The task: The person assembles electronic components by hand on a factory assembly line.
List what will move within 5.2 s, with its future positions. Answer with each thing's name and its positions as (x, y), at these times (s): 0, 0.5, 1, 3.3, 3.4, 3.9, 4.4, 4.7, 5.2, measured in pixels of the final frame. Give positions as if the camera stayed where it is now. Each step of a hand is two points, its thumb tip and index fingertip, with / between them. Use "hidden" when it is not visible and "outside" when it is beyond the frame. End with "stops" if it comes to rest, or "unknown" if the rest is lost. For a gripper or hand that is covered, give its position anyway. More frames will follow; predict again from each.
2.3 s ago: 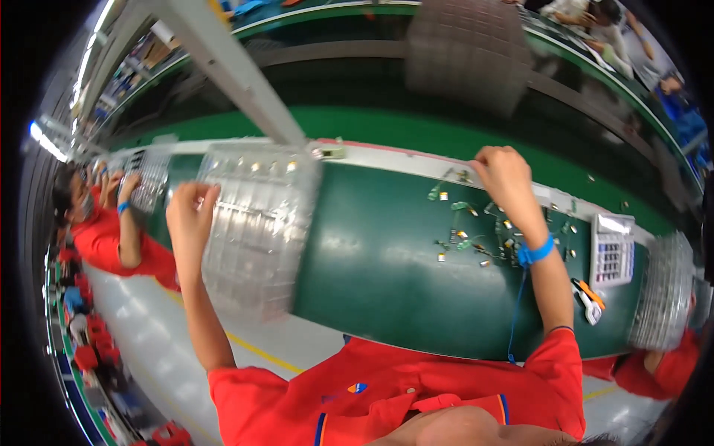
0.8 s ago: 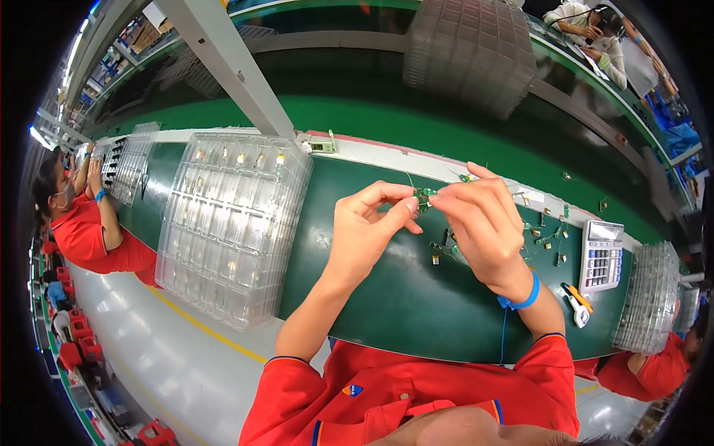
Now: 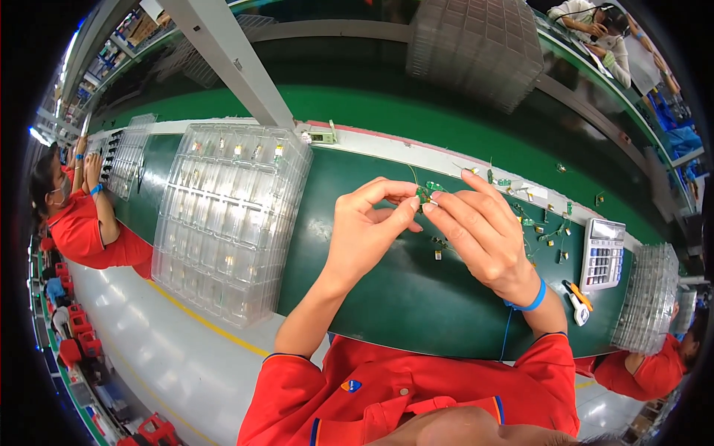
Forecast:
small green circuit board with battery and wire: (424, 196) (425, 198) (426, 210) (424, 204) (425, 203) (424, 205) (425, 210) (428, 208) (435, 214)
left hand: (415, 202)/(418, 193) (415, 204)/(419, 192) (417, 206)/(418, 196) (411, 207)/(409, 198) (413, 208)/(409, 198) (413, 206)/(411, 190) (412, 211)/(409, 191) (415, 214)/(414, 192) (425, 216)/(424, 208)
right hand: (448, 227)/(438, 204) (449, 225)/(441, 205) (446, 227)/(441, 216) (433, 219)/(442, 204) (436, 215)/(444, 207) (433, 223)/(443, 202) (430, 225)/(444, 200) (441, 219)/(452, 198) (438, 219)/(451, 206)

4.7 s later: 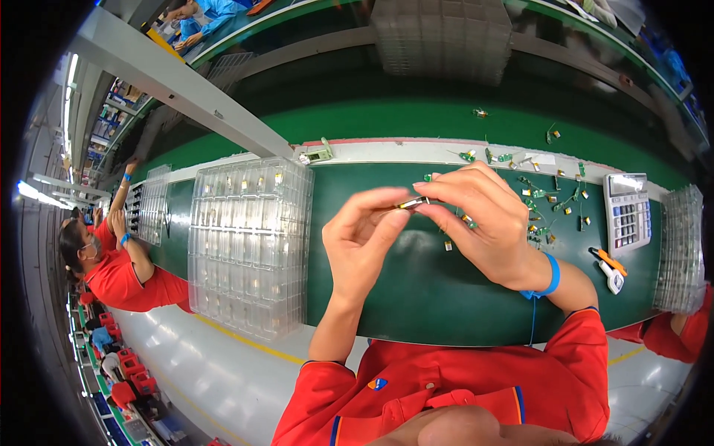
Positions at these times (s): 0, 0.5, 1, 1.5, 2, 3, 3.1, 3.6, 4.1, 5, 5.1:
small green circuit board with battery and wire: (411, 204) (419, 208) (416, 200) (421, 201) (381, 246) hidden hidden hidden hidden hidden hidden
small green circuit board with battery and wire: (480, 113) (480, 113) (480, 113) (480, 113) (480, 113) (432, 118) (422, 135) (438, 209) (422, 197) (420, 221) (420, 221)
left hand: (400, 212)/(394, 192) (411, 212)/(406, 205) (410, 213)/(399, 198) (366, 205)/(360, 199) (371, 254)/(362, 243) (219, 218)/(203, 198) (267, 262)/(258, 245) (427, 211)/(425, 186) (414, 198)/(409, 186) (417, 230)/(420, 205) (417, 230)/(422, 206)
right hand: (427, 212)/(427, 190) (424, 212)/(430, 198) (428, 204)/(429, 187) (429, 206)/(426, 193) (409, 230)/(401, 219) (423, 107)/(422, 103) (418, 123)/(416, 119) (436, 189)/(426, 177) (445, 185)/(431, 177) (432, 232)/(431, 213) (434, 230)/(435, 215)

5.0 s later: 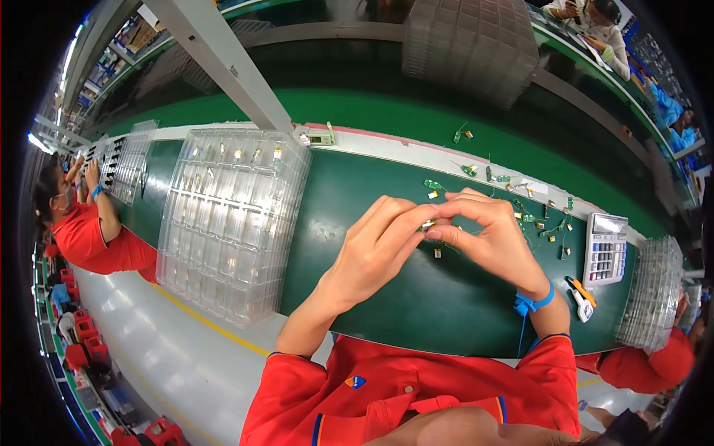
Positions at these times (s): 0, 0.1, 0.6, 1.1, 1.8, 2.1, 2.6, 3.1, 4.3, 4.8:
small green circuit board with battery and wire: (428, 224) (427, 224) (369, 225) (291, 260) (235, 208) (220, 192) (220, 192) hidden hidden hidden
small green circuit board with battery and wire: (463, 134) (463, 134) (463, 134) (464, 136) (465, 138) (474, 155) (473, 158) (482, 182) (448, 232) (465, 252)
left hand: (417, 233)/(429, 208) (417, 233)/(431, 209) (366, 234)/(368, 218) (308, 262)/(294, 255) (219, 177)/(212, 173) (213, 171)/(214, 164) (207, 183)/(210, 176) (381, 224)/(389, 201) (429, 219)/(442, 217) (443, 247)/(451, 246)
right hand: (433, 237)/(434, 218) (435, 236)/(437, 221) (450, 170)/(452, 165) (432, 133)/(437, 115) (463, 140)/(465, 123) (475, 158)/(477, 138) (472, 165)/(473, 140) (453, 194)/(461, 159) (453, 240)/(443, 206) (458, 233)/(462, 223)

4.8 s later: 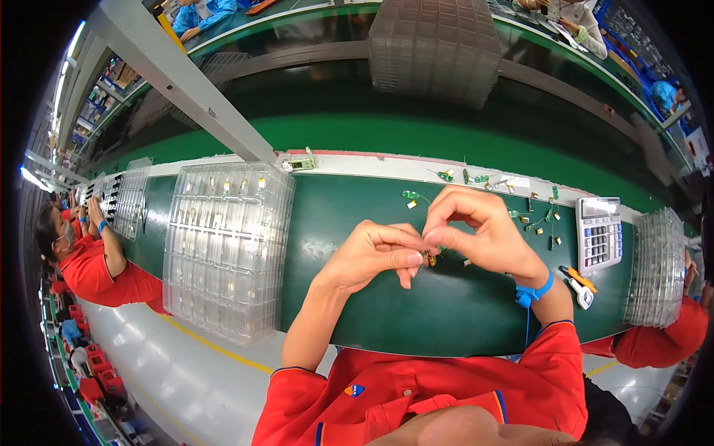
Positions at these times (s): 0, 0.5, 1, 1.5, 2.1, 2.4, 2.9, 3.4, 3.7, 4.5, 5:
small green circuit board with battery and wire: (432, 256) (414, 234) (411, 234) (411, 232) (412, 222) (411, 225) (412, 229) (410, 235) (410, 236) (417, 254) (412, 252)
left hand: (420, 253)/(429, 252) (403, 231)/(417, 223) (402, 232)/(413, 225) (402, 228)/(410, 221) (403, 226)/(409, 214) (408, 230)/(409, 218) (399, 227)/(399, 217) (400, 238)/(398, 227) (396, 231)/(399, 224) (396, 240)/(402, 264) (405, 255)/(400, 246)
right hand: (431, 239)/(433, 229) (433, 243)/(430, 221) (439, 245)/(431, 229) (435, 243)/(429, 231) (425, 232)/(431, 225) (423, 230)/(430, 225) (416, 240)/(425, 223) (414, 247)/(426, 229) (417, 246)/(429, 230) (414, 262)/(422, 247) (421, 261)/(426, 246)

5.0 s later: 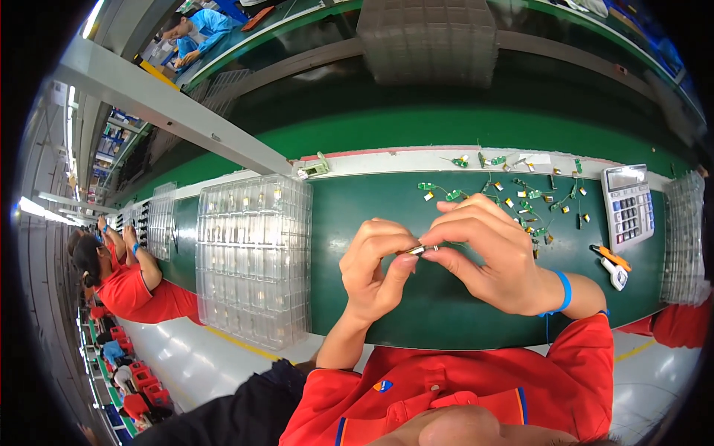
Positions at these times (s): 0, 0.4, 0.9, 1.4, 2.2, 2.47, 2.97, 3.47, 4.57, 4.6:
small green circuit board with battery and wire: (416, 251) (429, 252) (373, 232) (357, 252) (236, 210) (236, 233) stops
small green circuit board with battery and wire: (427, 191) (427, 191) (427, 191) (421, 196) (436, 182) (434, 187) (421, 203) (448, 211) (408, 222) (408, 222)
left hand: (416, 252)/(411, 243) (425, 251)/(422, 245) (353, 236)/(371, 234) (338, 261)/(352, 255) (245, 216)/(242, 206) (234, 235)/(238, 224) (302, 266)/(309, 249) (408, 199)/(409, 191) (406, 217)/(414, 212) (405, 218)/(414, 212)
right hand: (432, 257)/(433, 243) (436, 250)/(442, 241) (454, 182)/(454, 165) (434, 194)/(426, 187) (447, 178)/(445, 171) (445, 184)/(444, 177) (435, 200)/(432, 191) (444, 200)/(450, 191) (438, 232)/(425, 222) (438, 233)/(423, 223)

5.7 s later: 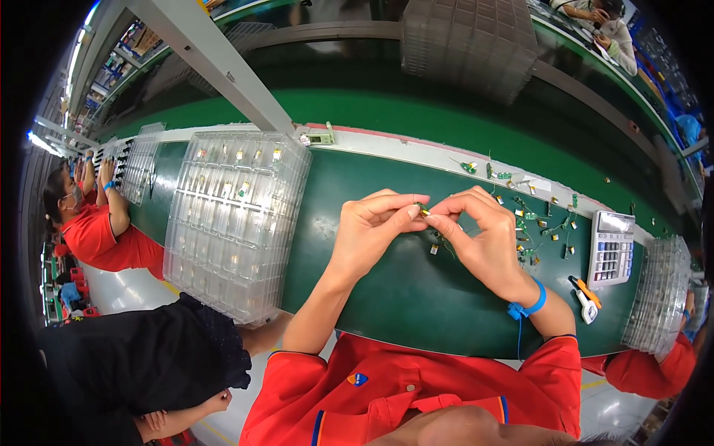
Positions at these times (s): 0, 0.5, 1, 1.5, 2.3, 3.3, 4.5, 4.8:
small green circuit board with battery and wire: (423, 210) (425, 210) (425, 211) (419, 215) (423, 232) (415, 235) hidden hidden
left hand: (414, 210)/(423, 201) (417, 212)/(425, 203) (414, 208)/(417, 197) (408, 217)/(409, 208) (406, 232)/(404, 234) (405, 220)/(402, 235) (325, 206)/(335, 207) (397, 235)/(398, 227)
right hand: (436, 220)/(440, 213) (431, 219)/(438, 211) (426, 222)/(437, 207) (425, 227)/(433, 214) (426, 239)/(432, 227) (417, 244)/(424, 229) (423, 232)/(424, 225) (418, 235)/(415, 226)

